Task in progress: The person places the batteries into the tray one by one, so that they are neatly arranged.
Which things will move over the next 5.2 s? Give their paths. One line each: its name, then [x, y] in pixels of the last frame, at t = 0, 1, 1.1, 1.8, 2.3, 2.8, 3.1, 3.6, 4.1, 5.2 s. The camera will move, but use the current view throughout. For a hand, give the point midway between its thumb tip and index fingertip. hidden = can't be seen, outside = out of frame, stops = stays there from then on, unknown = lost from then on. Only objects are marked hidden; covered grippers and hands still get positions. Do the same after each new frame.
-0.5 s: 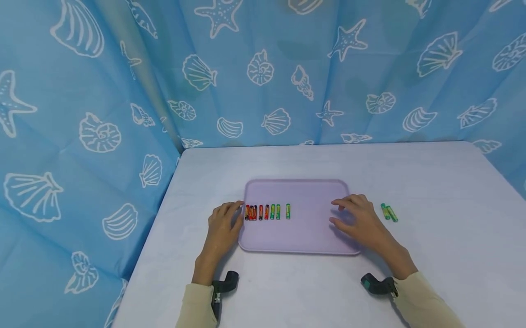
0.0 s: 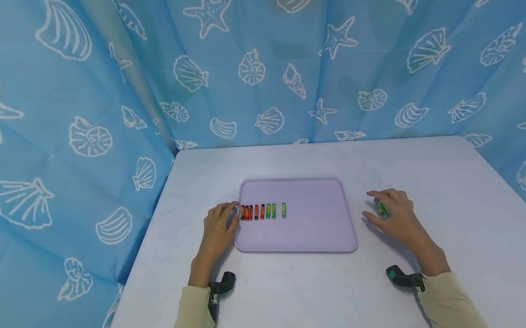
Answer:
green battery: [379, 209] [380, 205] [380, 204] [380, 205] [374, 201] [343, 207] [327, 210] [312, 213] [299, 210] [292, 208]
right hand: [365, 203] [379, 204] [379, 204] [381, 205] [375, 202] [343, 207] [329, 211] [314, 214] [301, 211] [294, 208]

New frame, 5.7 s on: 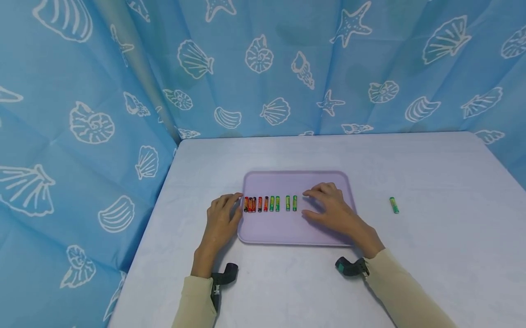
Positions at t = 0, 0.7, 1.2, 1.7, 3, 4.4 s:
green battery: [394, 205] [394, 205] [394, 205] [395, 204] [389, 202] [331, 208]
right hand: [306, 203] [355, 203] [383, 202] [392, 202] [388, 203] [332, 209]

